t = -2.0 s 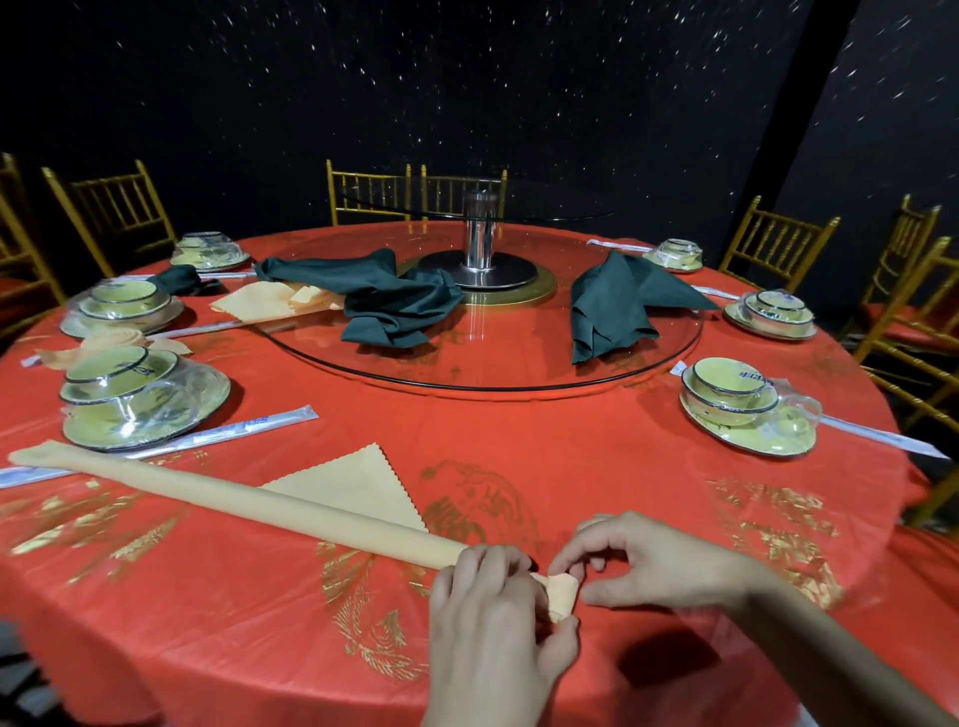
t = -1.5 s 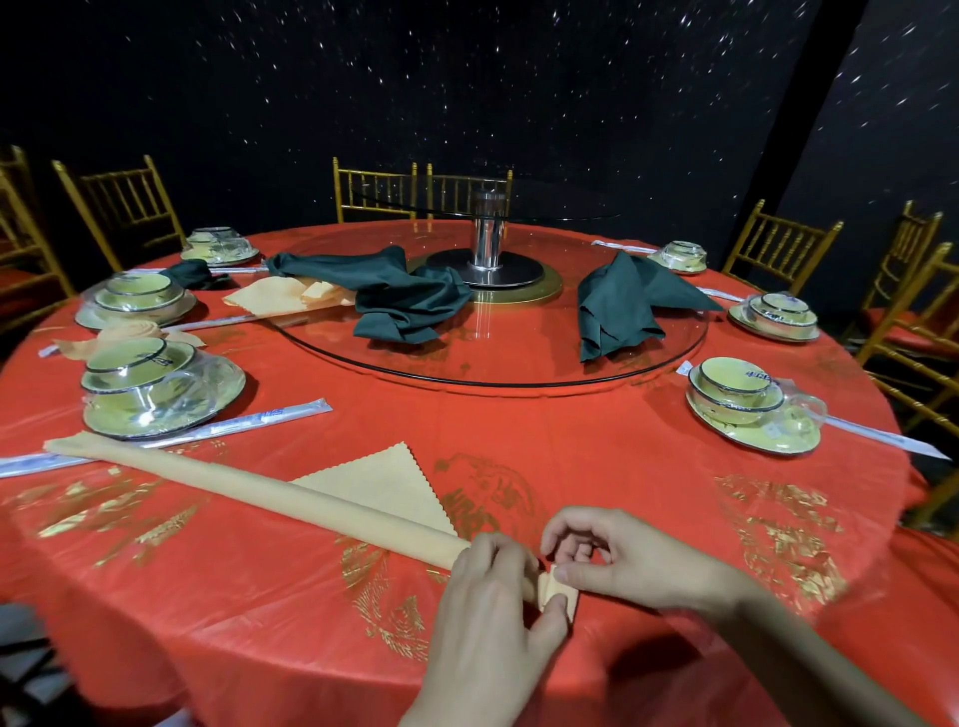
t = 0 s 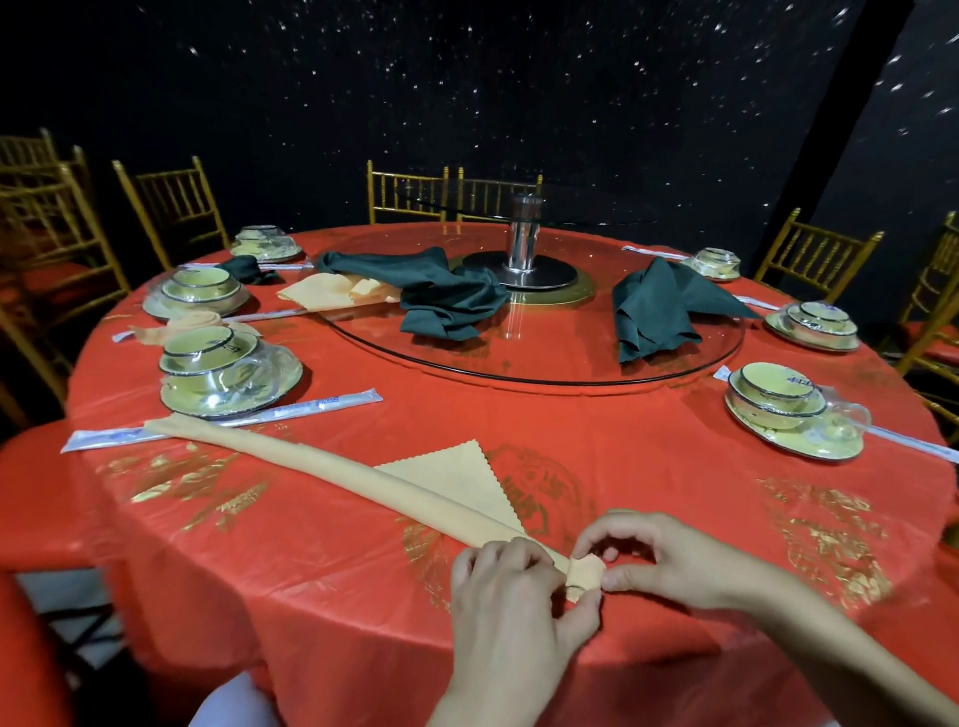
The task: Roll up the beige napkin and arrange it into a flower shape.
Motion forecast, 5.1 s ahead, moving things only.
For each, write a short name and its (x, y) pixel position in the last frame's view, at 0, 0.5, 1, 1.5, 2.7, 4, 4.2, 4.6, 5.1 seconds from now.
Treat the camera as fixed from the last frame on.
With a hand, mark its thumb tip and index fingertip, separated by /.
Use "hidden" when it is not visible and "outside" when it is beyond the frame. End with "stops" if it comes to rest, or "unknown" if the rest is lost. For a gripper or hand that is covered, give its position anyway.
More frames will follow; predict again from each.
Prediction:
beige cloth napkin: (423, 502) (411, 495) (415, 505) (409, 513) (397, 505) (423, 523) (429, 527) (424, 523) (406, 511)
left hand: (601, 600)/(569, 600) (572, 586)/(537, 575) (571, 614)/(525, 562) (552, 611)/(510, 597) (509, 600)/(466, 549) (471, 575)/(446, 551) (475, 589)/(437, 528) (444, 565)/(417, 534) (429, 544)/(389, 483)
right hand: (592, 582)/(570, 558) (552, 542)/(540, 528) (523, 540)/(522, 546) (529, 561)/(508, 540) (464, 540)/(454, 536) (474, 554)/(464, 534) (457, 529)/(445, 516) (437, 516)/(431, 497) (411, 493)/(397, 487)

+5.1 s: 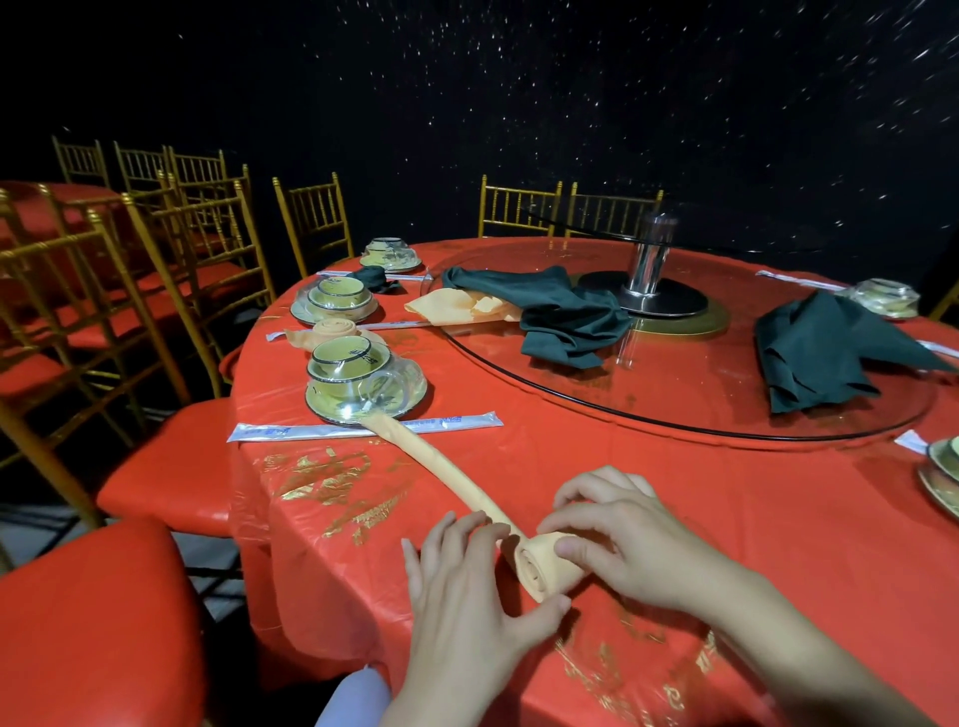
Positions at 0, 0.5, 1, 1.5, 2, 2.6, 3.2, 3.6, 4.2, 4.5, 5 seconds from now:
beige cloth napkin: (542, 561) (540, 563) (540, 580) (520, 549) (498, 515) (474, 484) (450, 453) (434, 435) (438, 437) (465, 466) (475, 480)
left hand: (571, 607)/(522, 524) (561, 610)/(526, 564) (570, 626)/(519, 551) (527, 577)/(500, 526) (511, 563)/(490, 493) (492, 528)/(471, 457) (464, 477)/(437, 420) (440, 446)/(428, 411) (446, 458)/(440, 416) (468, 491)/(467, 444) (481, 507)/(478, 455)
right hand: (553, 544)/(530, 530) (549, 569)/(544, 539) (546, 571)/(519, 546) (528, 546)/(518, 527) (500, 479)/(485, 474) (479, 460)/(462, 449) (462, 434)/(449, 427) (450, 433)/(443, 420) (448, 420)/(432, 411) (473, 472)/(460, 449) (474, 462)/(460, 447)

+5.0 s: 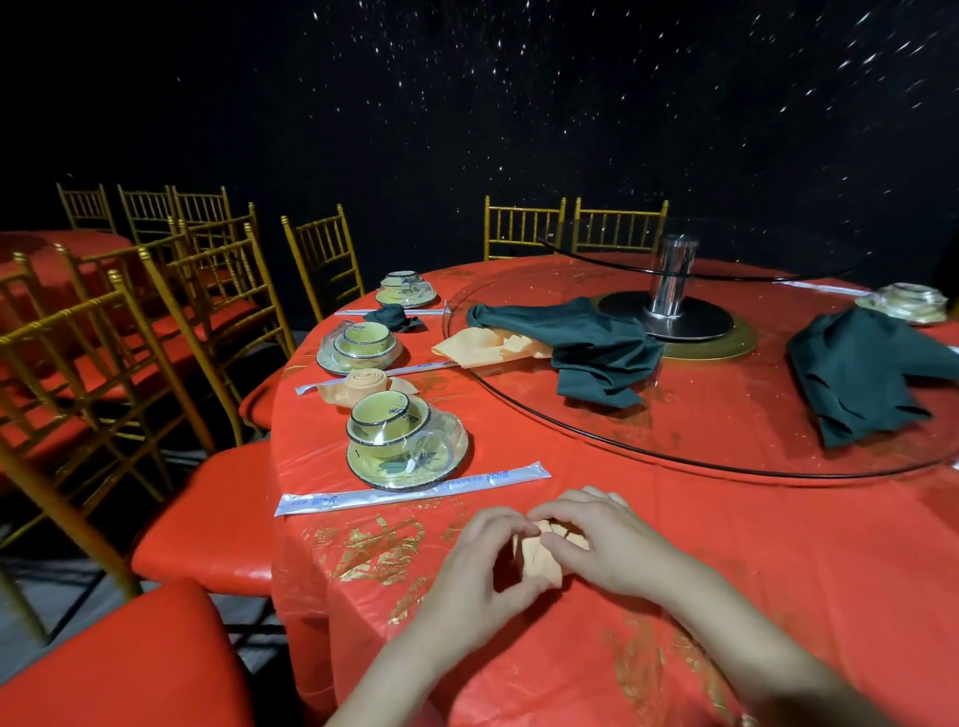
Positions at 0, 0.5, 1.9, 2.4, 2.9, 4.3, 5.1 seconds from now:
beige cloth napkin: (541, 553) (542, 531) (570, 578) (564, 574) (567, 577) (558, 598) (555, 604)
left hand: (553, 585)/(541, 525) (528, 561)/(536, 506) (532, 537)/(529, 538) (540, 546)/(534, 550) (529, 547)/(525, 551) (504, 531)/(507, 542) (509, 550)/(508, 556)
right hand: (538, 533)/(518, 514) (550, 539)/(523, 508) (543, 544)/(542, 543) (551, 526)/(548, 531) (535, 548)/(533, 536) (512, 538)/(512, 529) (508, 525)/(507, 508)

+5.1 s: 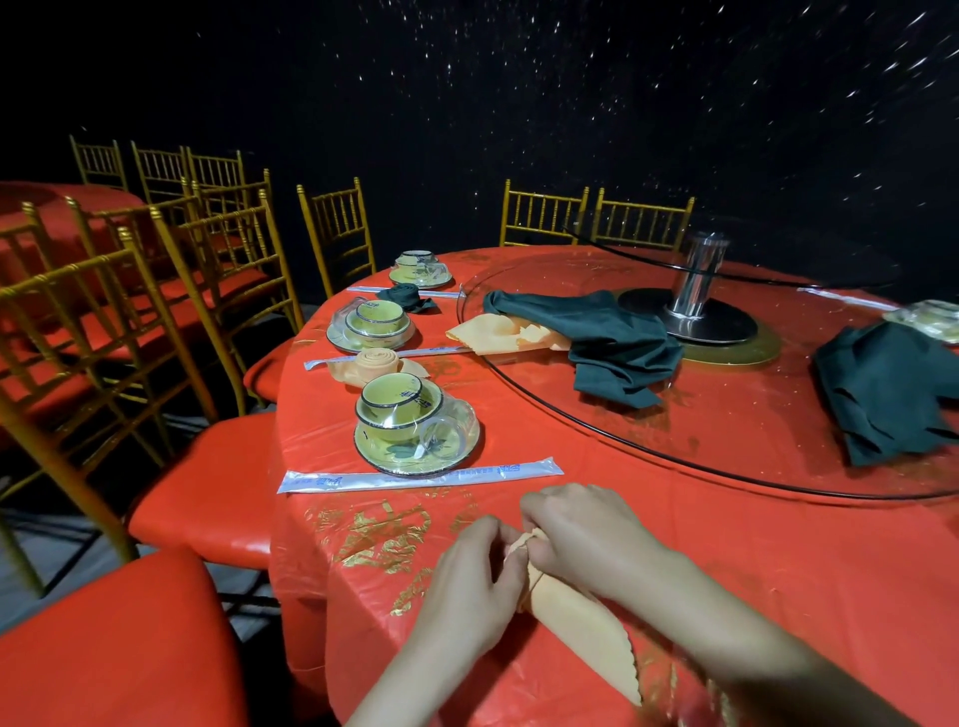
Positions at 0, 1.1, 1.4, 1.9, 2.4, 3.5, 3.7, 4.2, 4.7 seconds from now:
beige cloth napkin: (566, 609) (558, 602) (567, 606) (563, 615) (569, 625) (536, 572) (499, 555) (529, 541) (532, 552)
left hand: (521, 548)/(521, 555) (525, 566)/(520, 548) (535, 571)/(539, 541) (547, 566)/(547, 552) (539, 569)/(543, 534) (511, 588)/(495, 518) (482, 560)/(484, 522) (499, 518)/(501, 496) (509, 512)/(503, 513)
right hand: (521, 523)/(520, 504) (527, 539)/(519, 519) (546, 538)/(535, 539) (536, 548)/(538, 538) (538, 562)/(538, 531) (564, 531)/(524, 551) (542, 521)/(519, 544) (537, 538)/(529, 513) (527, 516)/(550, 524)

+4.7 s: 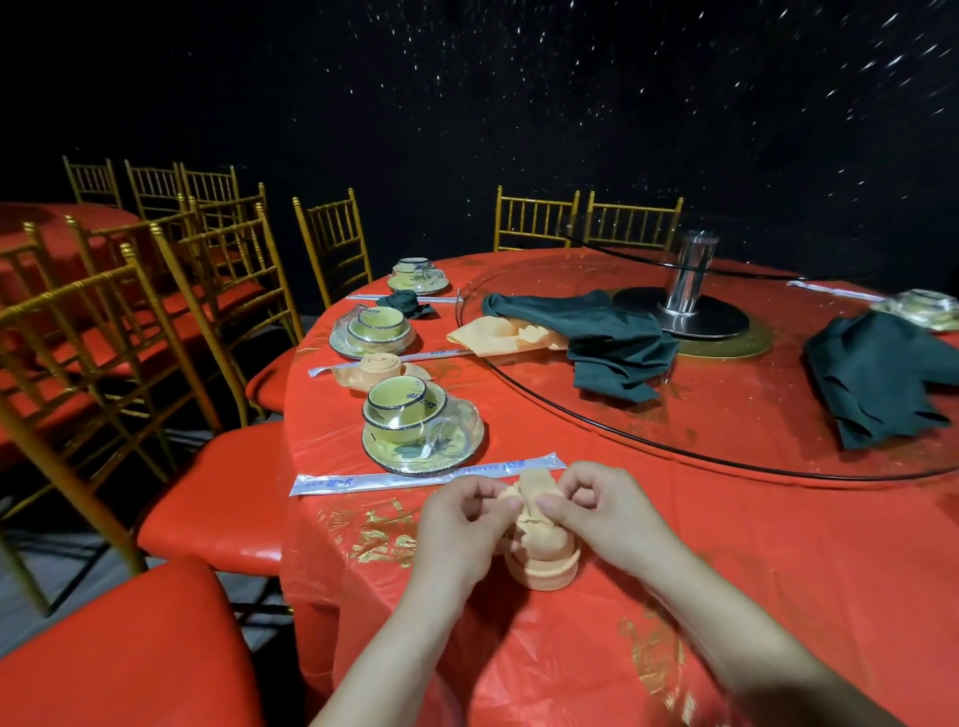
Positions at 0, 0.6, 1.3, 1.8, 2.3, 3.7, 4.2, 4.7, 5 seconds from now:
beige cloth napkin: (541, 540) (546, 561) (562, 559) (553, 561) (534, 556) (549, 569) (532, 571) (543, 559) (543, 563)
left hand: (517, 502)/(511, 503) (528, 504)/(541, 502) (542, 534)/(536, 519) (522, 537)/(533, 518) (496, 535)/(508, 501) (532, 593)/(546, 544) (514, 540)/(523, 552) (565, 579)/(546, 512) (557, 585)/(543, 531)
right hand: (535, 506)/(557, 512) (547, 517)/(553, 487) (574, 529)/(563, 507) (587, 547)/(585, 493) (542, 606)/(528, 533) (535, 598)/(536, 500) (531, 538)/(540, 560) (550, 534)/(562, 559) (553, 538)/(572, 555)

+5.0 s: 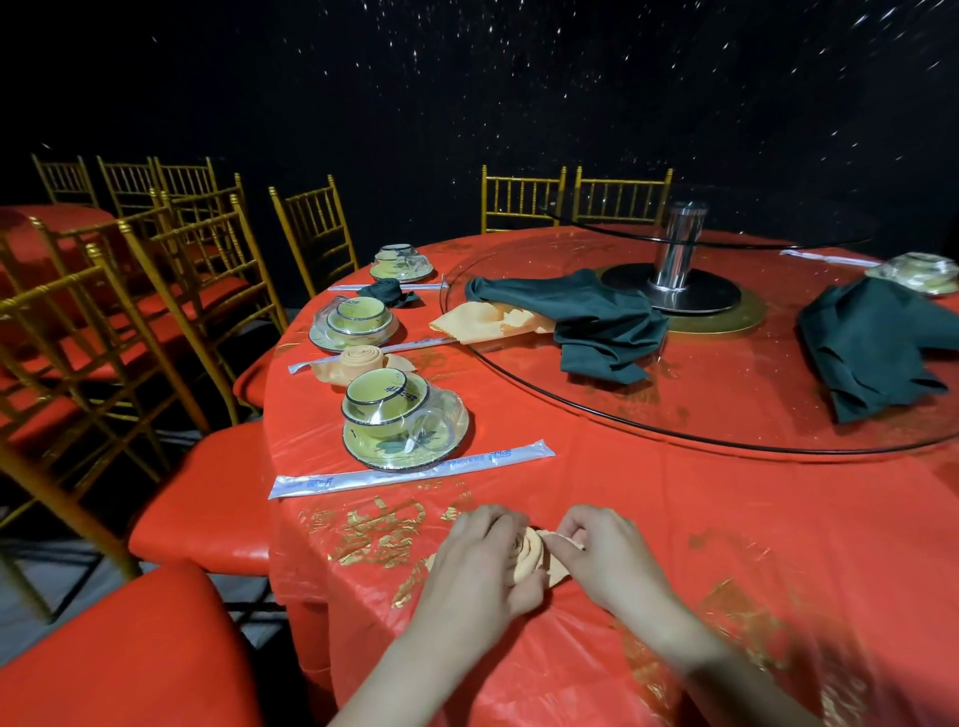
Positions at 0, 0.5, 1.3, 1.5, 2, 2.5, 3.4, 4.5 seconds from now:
beige cloth napkin: (529, 556) (533, 559) (487, 553) (488, 555) (485, 560) (483, 559) (511, 555) (436, 495)
left hand: (543, 580)/(529, 523) (543, 577)/(528, 494) (463, 519)/(462, 492) (450, 523)/(463, 491) (470, 502)/(464, 514) (461, 515)/(454, 489) (490, 520)/(460, 523) (447, 519)/(409, 473)
right hand: (540, 530)/(559, 547) (543, 541)/(540, 519) (475, 577)/(467, 533) (481, 579)/(476, 531) (475, 582)/(476, 499) (475, 584)/(480, 508) (545, 521)/(567, 533) (477, 477)/(473, 464)

